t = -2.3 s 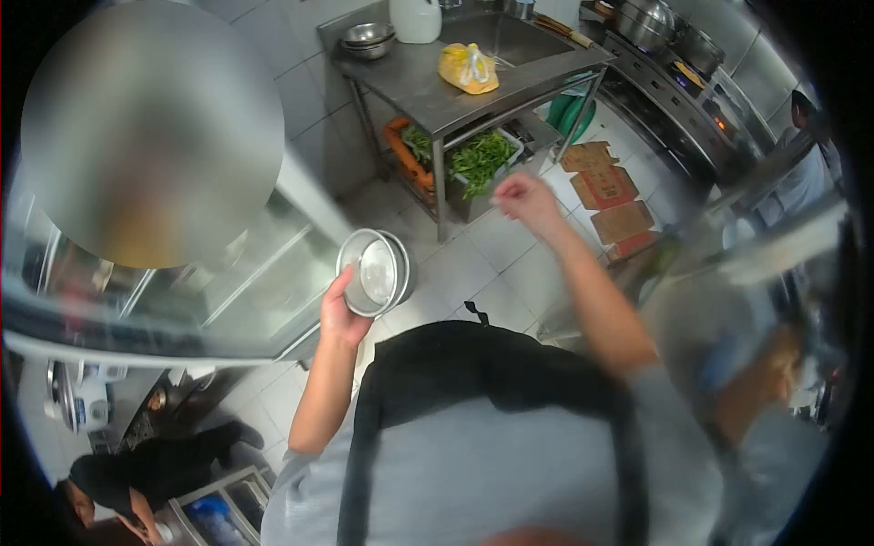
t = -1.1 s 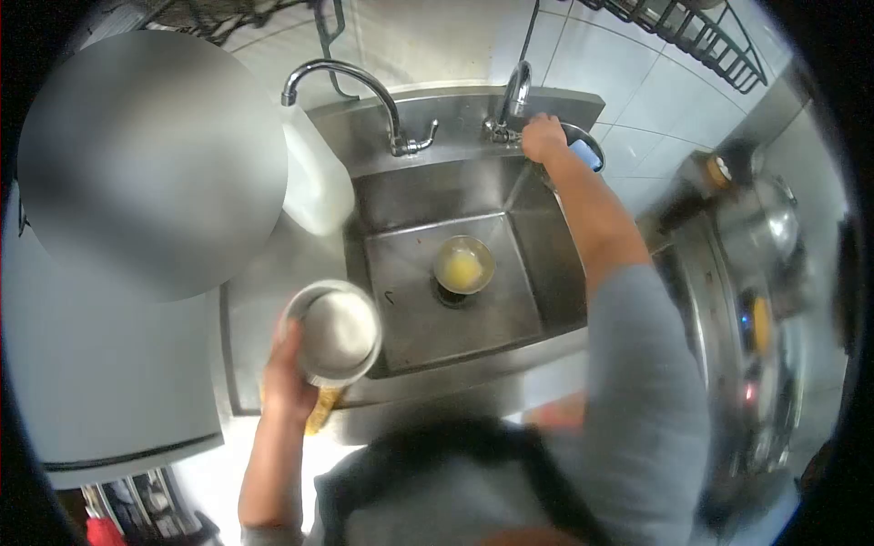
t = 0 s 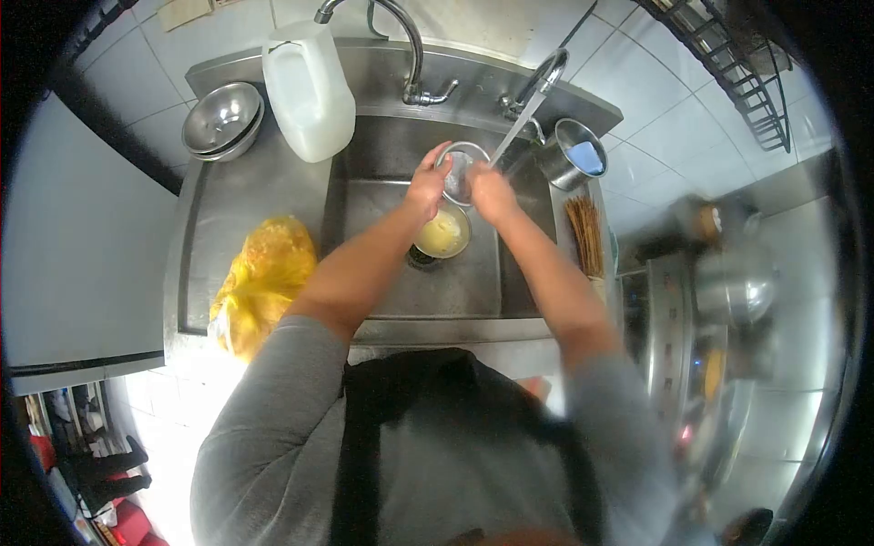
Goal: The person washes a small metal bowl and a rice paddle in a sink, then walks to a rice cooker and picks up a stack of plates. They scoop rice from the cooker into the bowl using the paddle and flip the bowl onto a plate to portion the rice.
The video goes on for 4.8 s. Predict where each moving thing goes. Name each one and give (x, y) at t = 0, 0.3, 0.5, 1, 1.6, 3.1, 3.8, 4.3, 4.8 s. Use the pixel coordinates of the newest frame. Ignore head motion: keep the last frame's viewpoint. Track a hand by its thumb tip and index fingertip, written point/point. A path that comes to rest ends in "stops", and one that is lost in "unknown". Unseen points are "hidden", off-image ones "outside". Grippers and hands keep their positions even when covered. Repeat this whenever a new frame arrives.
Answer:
small metal bowl: (463, 172) (461, 176) (461, 181) (485, 172) (519, 162) (479, 194) (472, 203) (479, 183) (466, 194)
small metal bowl: (462, 176) (459, 180) (459, 187) (474, 189) (483, 195) (477, 198) (472, 208) (477, 188) (465, 201)
left hand: (449, 155)/(451, 144) (447, 158)/(448, 153) (434, 154)/(446, 167) (455, 162)/(474, 175) (478, 186)/(495, 180) (467, 184)/(458, 158) (456, 189)/(455, 173) (465, 165)/(464, 157) (464, 174)/(462, 171)
right hand: (474, 184)/(466, 181) (470, 176)/(473, 162) (482, 178)/(490, 165) (504, 174)/(512, 177) (532, 177)/(531, 152) (483, 180)/(481, 167) (475, 179)/(470, 170) (460, 190)/(456, 187) (470, 188)/(471, 183)

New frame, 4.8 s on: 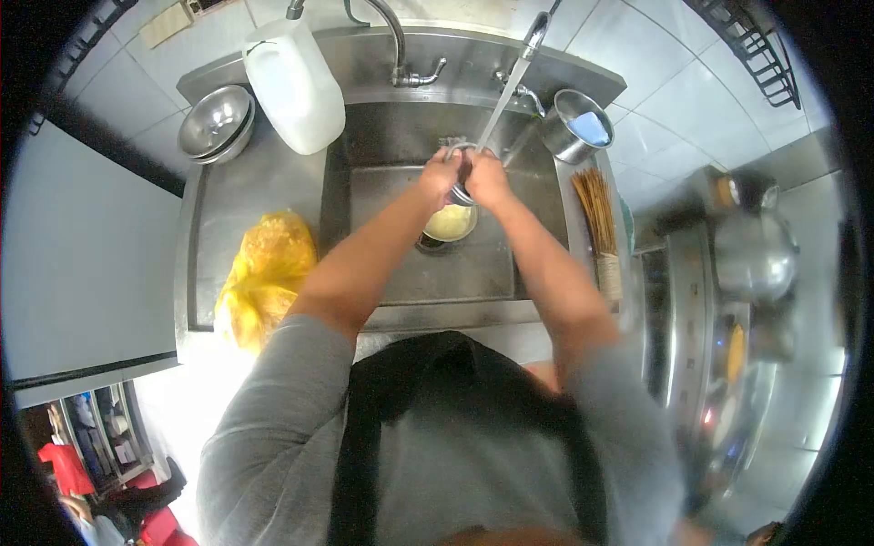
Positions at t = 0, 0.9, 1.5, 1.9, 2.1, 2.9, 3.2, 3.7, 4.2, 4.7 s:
small metal bowl: (463, 173) (471, 169) (477, 184) (475, 166) (481, 160) (481, 121) (470, 110) (504, 156) (456, 133) (498, 189)
small metal bowl: (463, 180) (470, 173) (458, 186) (458, 173) (458, 167) (488, 175) (481, 188) (503, 170) (404, 115) (409, 151)
left hand: (458, 152)/(458, 150) (440, 132)/(478, 149) (449, 150)/(470, 152) (438, 141)/(474, 148) (440, 134)/(473, 140) (482, 166)/(483, 157) (474, 164)/(469, 155) (484, 157)/(485, 149) (390, 107)/(389, 88) (373, 151)/(404, 134)
right hand: (466, 167)/(467, 161) (487, 156)/(499, 151) (471, 157)/(480, 145) (479, 154)/(484, 145) (481, 145)/(485, 136) (494, 121)/(514, 104) (486, 116)/(503, 91) (523, 158)/(532, 150) (466, 132)/(476, 113) (527, 194)/(508, 156)

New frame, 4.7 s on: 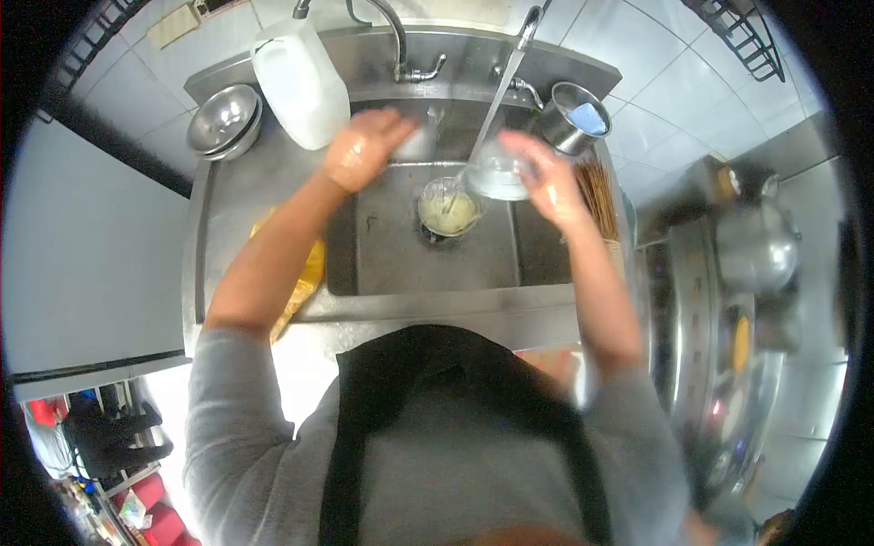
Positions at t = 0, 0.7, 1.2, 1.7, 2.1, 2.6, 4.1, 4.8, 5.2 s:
small metal bowl: (500, 172) (421, 189) (429, 176) (504, 161) (477, 171) (438, 187) hidden (145, 375) (152, 452)
small metal bowl: (414, 138) (420, 193) (429, 183) (504, 165) (478, 176) (441, 192) (441, 232) (166, 341) (156, 453)
left hand: (379, 139)/(408, 122) (407, 193)/(396, 163) (413, 183)/(403, 161) (483, 147)/(487, 129) (419, 126)/(449, 103) (423, 176)/(416, 175) (343, 222)/(369, 201) (132, 388)/(130, 374) (136, 470)/(138, 448)
right hand: (527, 177)/(508, 141) (436, 196)/(425, 157) (433, 152)/(442, 147) (537, 105)/(538, 102) (543, 81)/(544, 78) (476, 163)/(430, 169) (472, 241)/(463, 203) (153, 337)/(133, 292) (146, 446)/(134, 431)

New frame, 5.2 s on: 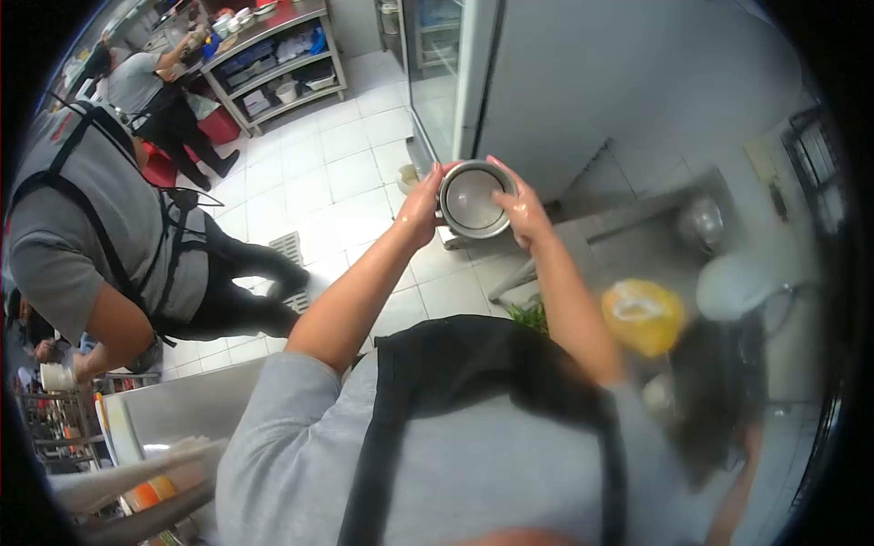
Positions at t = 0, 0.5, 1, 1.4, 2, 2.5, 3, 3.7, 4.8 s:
small metal bowl: (477, 198) (372, 146) (277, 88) (286, 54) (271, 76) outside outside outside hidden
small metal bowl: (477, 203) (373, 149) (278, 90) (287, 55) (270, 77) outside outside outside hidden
left hand: (440, 163)/(458, 165) (359, 144)/(363, 126) (262, 80)/(267, 83) (272, 55)/(272, 49) (261, 76)/(259, 75) outside outside outside (299, 26)/(301, 36)
right hand: (494, 193)/(492, 166) (373, 122)/(374, 106) (279, 75)/(274, 72) (292, 47)/(290, 45) (329, 12)/(329, 12) (374, 25)/(379, 28) outside outside outside

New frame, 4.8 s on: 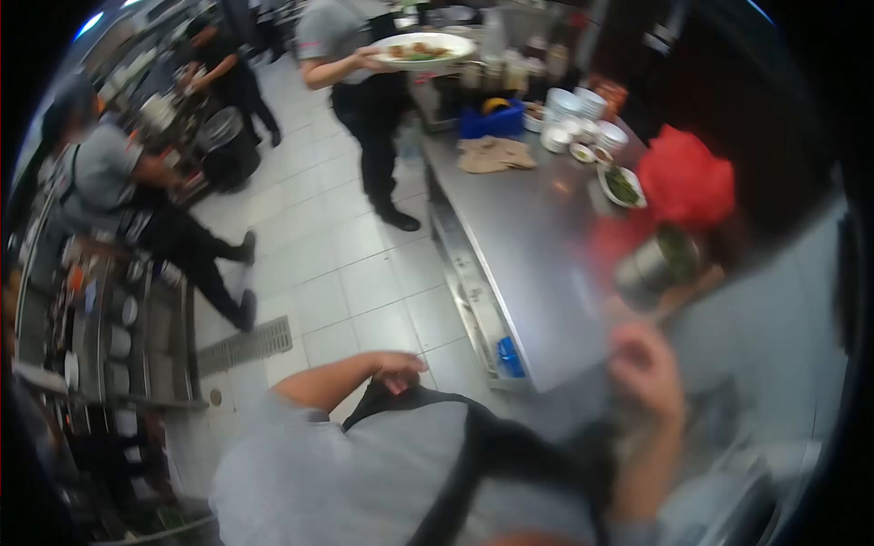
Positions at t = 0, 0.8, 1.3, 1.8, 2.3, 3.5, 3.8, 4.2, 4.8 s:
stack of white plates: hidden hidden (375, 15) (375, 15) (375, 15) (337, 38) (309, 77) (271, 116) (211, 214)
left hand: (424, 370)/(422, 369) (267, 291)/(270, 296) (243, 233)/(243, 242) (223, 122)/(219, 118) (258, 128)/(258, 132) (329, 35)/(336, 36) (303, 64)/(314, 65) (275, 96)/(286, 99) (226, 181)/(231, 198)
right hand: (618, 368)/(621, 344) (376, 285)/(391, 286) (306, 172)/(318, 171) (287, 96)/(298, 97) (340, 39)/(341, 46) (328, 39)/(340, 39) (296, 84)/(304, 90) (245, 114)/(248, 124) (190, 197)/(188, 215)

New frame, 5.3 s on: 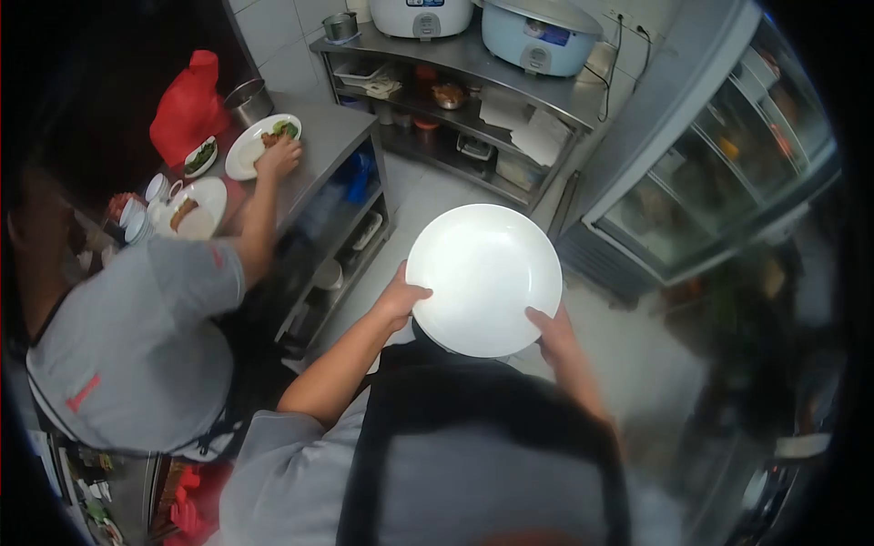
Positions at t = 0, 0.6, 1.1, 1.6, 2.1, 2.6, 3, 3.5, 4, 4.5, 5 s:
stack of white plates: (483, 280) (463, 81) (458, 54) stops
white plastic rice paddle: hidden hidden hidden hidden hidden (367, 178) (366, 194) (372, 191) (433, 167) (551, 132) (701, 210)
left hand: (432, 291)/(427, 260) (434, 82)/(429, 79) (439, 58)/(430, 56) (399, 52)/(383, 51) (343, 105)/(325, 96) (347, 107)/(332, 106) (348, 118)/(335, 115) (346, 115)/(335, 111) (339, 106)/(330, 92) (408, 77)/(394, 84) (650, 203)/(650, 211)
right hand: (532, 311)/(537, 287) (495, 82)/(500, 80) (488, 56)/(487, 58) (467, 58)/(464, 59) (420, 127)/(421, 130) (385, 188)/(383, 186) (376, 209)/(374, 206) (376, 202)/(375, 193) (426, 175)/(425, 174) (555, 154)/(555, 159) (692, 234)/(690, 228)

